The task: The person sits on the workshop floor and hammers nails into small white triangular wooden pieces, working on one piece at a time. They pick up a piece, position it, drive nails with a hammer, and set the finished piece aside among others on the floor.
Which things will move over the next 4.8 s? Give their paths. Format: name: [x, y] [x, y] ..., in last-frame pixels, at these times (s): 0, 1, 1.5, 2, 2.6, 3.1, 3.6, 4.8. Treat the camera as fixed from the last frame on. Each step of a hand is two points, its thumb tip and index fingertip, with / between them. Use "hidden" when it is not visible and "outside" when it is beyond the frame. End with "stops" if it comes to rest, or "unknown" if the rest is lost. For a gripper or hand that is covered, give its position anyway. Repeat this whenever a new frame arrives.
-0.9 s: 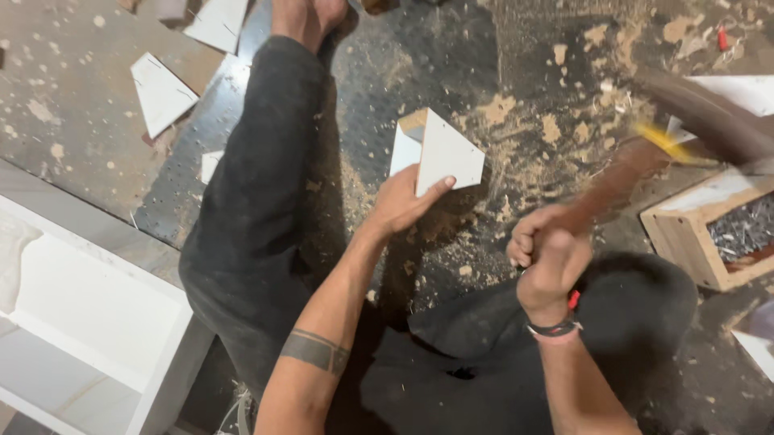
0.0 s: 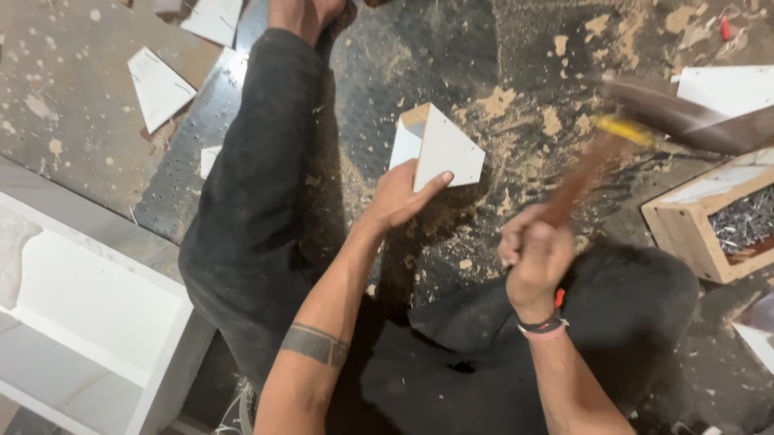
white trapezoid wooden assembly: [437, 147] [434, 145] [435, 155] [438, 130] [440, 131] [440, 131] [428, 130] [420, 127]
wooden-handled hammer with yellow band: [593, 169] [496, 184] [511, 182] [504, 177] [630, 226] [547, 203] [485, 184] [495, 176]
left hand: [448, 176]/[433, 173] [441, 198]/[428, 166] [404, 134]/[407, 124] [431, 173]/[425, 153] [431, 176]/[428, 157] [430, 175]/[426, 158] [426, 171]/[421, 155] [421, 169]/[413, 155]
right hand: [539, 225]/[513, 233] [494, 215]/[483, 234] [499, 210]/[487, 228] [490, 218]/[484, 228] [551, 240]/[525, 251] [491, 227]/[492, 241] [467, 223]/[465, 227] [482, 218]/[479, 229]

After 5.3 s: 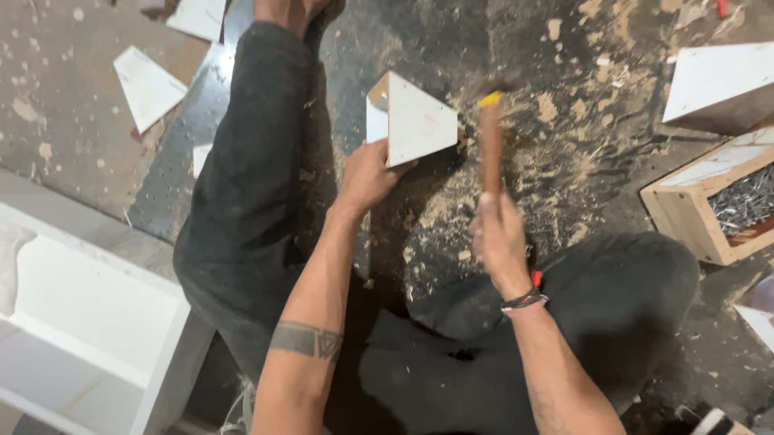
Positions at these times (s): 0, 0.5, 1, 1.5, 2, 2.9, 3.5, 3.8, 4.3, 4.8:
white trapezoid wooden assembly: [410, 120] [408, 120] [410, 120] [407, 117] [405, 114] [403, 108] [397, 111] stops
wooden-handled hammer with yellow band: [490, 151] [477, 163] [631, 245] [639, 241] [625, 229] [459, 204] [456, 185] [574, 244] [500, 190] [454, 197]
left hand: [415, 159]/[405, 147] [412, 160]/[404, 144] [414, 161]/[406, 147] [410, 158]/[402, 143] [409, 156]/[402, 140] stops
right hand: [484, 199]/[478, 215] [470, 199]/[464, 213] [549, 274]/[528, 258] [554, 264]/[535, 251] [535, 247]/[522, 237] [451, 244]/[453, 252] [458, 234]/[460, 247] [472, 260]/[466, 254] [479, 243]/[476, 239] [451, 238]/[451, 247]

